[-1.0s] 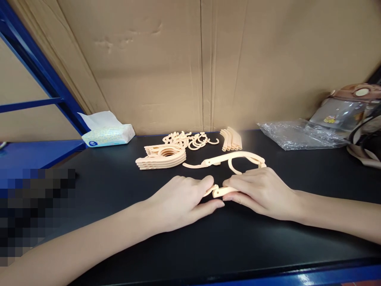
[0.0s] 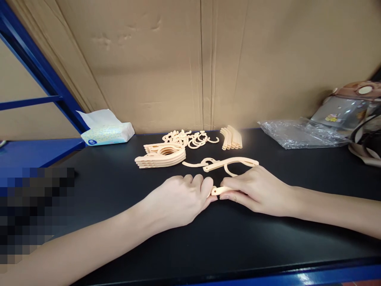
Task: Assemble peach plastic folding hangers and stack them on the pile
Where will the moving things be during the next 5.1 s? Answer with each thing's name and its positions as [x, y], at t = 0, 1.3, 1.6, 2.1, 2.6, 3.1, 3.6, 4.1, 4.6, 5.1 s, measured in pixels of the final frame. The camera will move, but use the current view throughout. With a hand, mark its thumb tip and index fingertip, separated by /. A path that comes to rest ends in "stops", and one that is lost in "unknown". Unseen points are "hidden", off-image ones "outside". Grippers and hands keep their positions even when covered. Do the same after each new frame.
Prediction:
peach plastic folding hanger: [249, 165] [243, 168] [241, 167] [242, 173] [239, 167] [236, 168] [233, 169] [231, 170] [222, 185] [216, 222]
left hand: [211, 194]/[199, 196] [219, 208]/[208, 209] [218, 203]/[207, 204] [221, 224]/[208, 219] [194, 186]/[220, 185] [216, 200]/[207, 199] [208, 198]/[217, 190] [204, 195]/[219, 192] [201, 184]/[198, 189] [209, 200]/[201, 193]
right hand: [223, 193]/[232, 197] [227, 205]/[229, 195] [235, 162]/[236, 165] [233, 153]/[230, 162] [233, 149]/[230, 154] [231, 153]/[229, 157] [228, 156]/[229, 162] [226, 164]/[229, 169] [234, 202]/[228, 188] [232, 236]/[226, 217]

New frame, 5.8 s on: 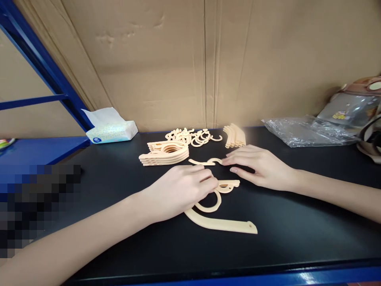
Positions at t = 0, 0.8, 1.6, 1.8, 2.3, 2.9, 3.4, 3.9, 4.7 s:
peach plastic folding hanger: [210, 208] [205, 195] [209, 199] [213, 179] [212, 168] [213, 168] [214, 173] [214, 173] [219, 184]
peach hanger extension with notch: [207, 162] [233, 167] [283, 205] [258, 177] [256, 159] [245, 163] [246, 169] [247, 170] [254, 189]
left hand: [212, 188]/[212, 189] [194, 174]/[199, 175] [226, 230]/[234, 180] [222, 201]/[232, 181] [218, 185]/[217, 188] [219, 185]/[220, 184] [221, 188]/[220, 188] [221, 188]/[223, 186] [222, 188]/[222, 192]
right hand: [235, 169]/[224, 167] [246, 178]/[248, 182] [249, 194]/[257, 187] [251, 183]/[251, 186] [237, 162]/[240, 168] [239, 169]/[248, 176] [233, 178]/[253, 181] [233, 178]/[253, 180] [243, 195]/[255, 188]

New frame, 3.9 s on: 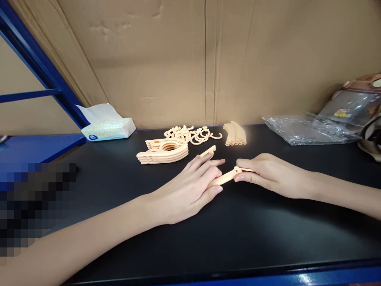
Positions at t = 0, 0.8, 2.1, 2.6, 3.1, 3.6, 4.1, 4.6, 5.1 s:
peach plastic folding hanger: [214, 172] [219, 184] [209, 192] [213, 191] [212, 192] [233, 188] [221, 179] [223, 164] [223, 165]
peach hanger extension with notch: [248, 170] [256, 189] [227, 199] [224, 187] [226, 188] [232, 171] [214, 168] hidden hidden
left hand: [222, 188]/[223, 186] [222, 188]/[222, 192] [203, 168]/[215, 178] [208, 175]/[218, 185] [207, 173]/[222, 176] [209, 186]/[226, 172] [221, 198]/[220, 154] [217, 184]/[220, 149] [216, 184]/[220, 150]
right hand: [234, 177]/[254, 180] [243, 195]/[256, 187] [244, 210]/[242, 211] [234, 199]/[230, 190] [235, 195]/[225, 188] [235, 166]/[227, 159] [232, 164]/[227, 157] [236, 161]/[243, 169] [235, 162]/[242, 170]

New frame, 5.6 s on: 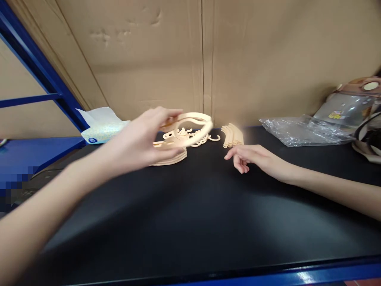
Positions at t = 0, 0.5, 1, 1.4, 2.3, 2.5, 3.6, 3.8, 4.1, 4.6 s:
peach plastic folding hanger: [185, 130] [164, 144] stops
left hand: [184, 149]/[183, 119] [163, 151]/[165, 135] [163, 155]/[167, 136] [163, 156]/[166, 136] [157, 155]/[163, 132] [154, 157]/[157, 125] unknown
right hand: [235, 151]/[227, 162] [228, 165]/[228, 172] [228, 166]/[228, 173] [229, 167]/[228, 173] [229, 167]/[228, 174] [229, 167]/[228, 174] [228, 166]/[226, 173] [228, 166]/[226, 172] [237, 130]/[240, 133] [236, 133]/[239, 130]

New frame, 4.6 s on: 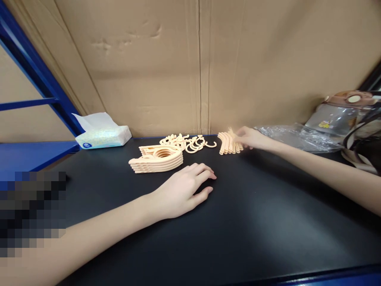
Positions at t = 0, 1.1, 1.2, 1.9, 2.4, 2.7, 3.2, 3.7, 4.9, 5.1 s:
curved peach hanger arm: [235, 139] [240, 132] [233, 138] [226, 187] [226, 191] [223, 188] [220, 182] [219, 178] stops
curved peach hanger arm: [233, 137] [237, 126] [227, 132] [229, 172] [225, 171] [219, 181] [220, 178] [219, 174] [217, 172] [216, 172]
left hand: [212, 189]/[217, 182] [210, 189]/[218, 180] [207, 180]/[215, 161] [212, 186]/[214, 185] [211, 189]/[211, 189] [210, 187]/[213, 177] [206, 184]/[214, 178] [206, 182]/[209, 175] [183, 128]/[183, 129] [178, 136]/[172, 136]
right hand: [232, 141]/[235, 138] [236, 130]/[236, 127] [229, 137]/[227, 133] [226, 174]/[224, 176] [226, 171]/[226, 173] [221, 186]/[221, 183] [223, 183]/[218, 180] [222, 178]/[217, 174] stops

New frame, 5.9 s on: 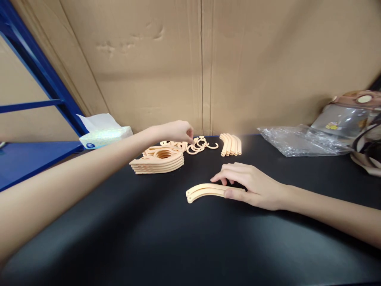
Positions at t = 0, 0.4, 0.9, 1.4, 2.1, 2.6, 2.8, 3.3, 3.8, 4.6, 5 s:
peach plastic hanger hook: [192, 149] [198, 149] [242, 182] [237, 175] stops
peach hanger extension with notch: hidden hidden hidden hidden [176, 143] [175, 142] [175, 143] [166, 134] [163, 141] [167, 129] [208, 141]
left hand: [193, 144]/[190, 143] [193, 155]/[193, 154] [237, 187]/[230, 188] [204, 147]/[195, 147] [178, 142]/[169, 141] [179, 143]/[167, 144] [177, 142]/[168, 144] [172, 136]/[166, 137] [171, 142]/[166, 143] [173, 122]/[169, 122] [221, 138]/[216, 134]
right hand: [222, 191]/[214, 184] [222, 176]/[219, 181] [246, 140]/[244, 149] [244, 142]/[240, 150] [238, 147]/[236, 158] [237, 146]/[237, 158] [237, 146]/[238, 159] [237, 147]/[237, 158] [237, 147]/[235, 159] [237, 147]/[235, 159] [238, 146]/[235, 150]

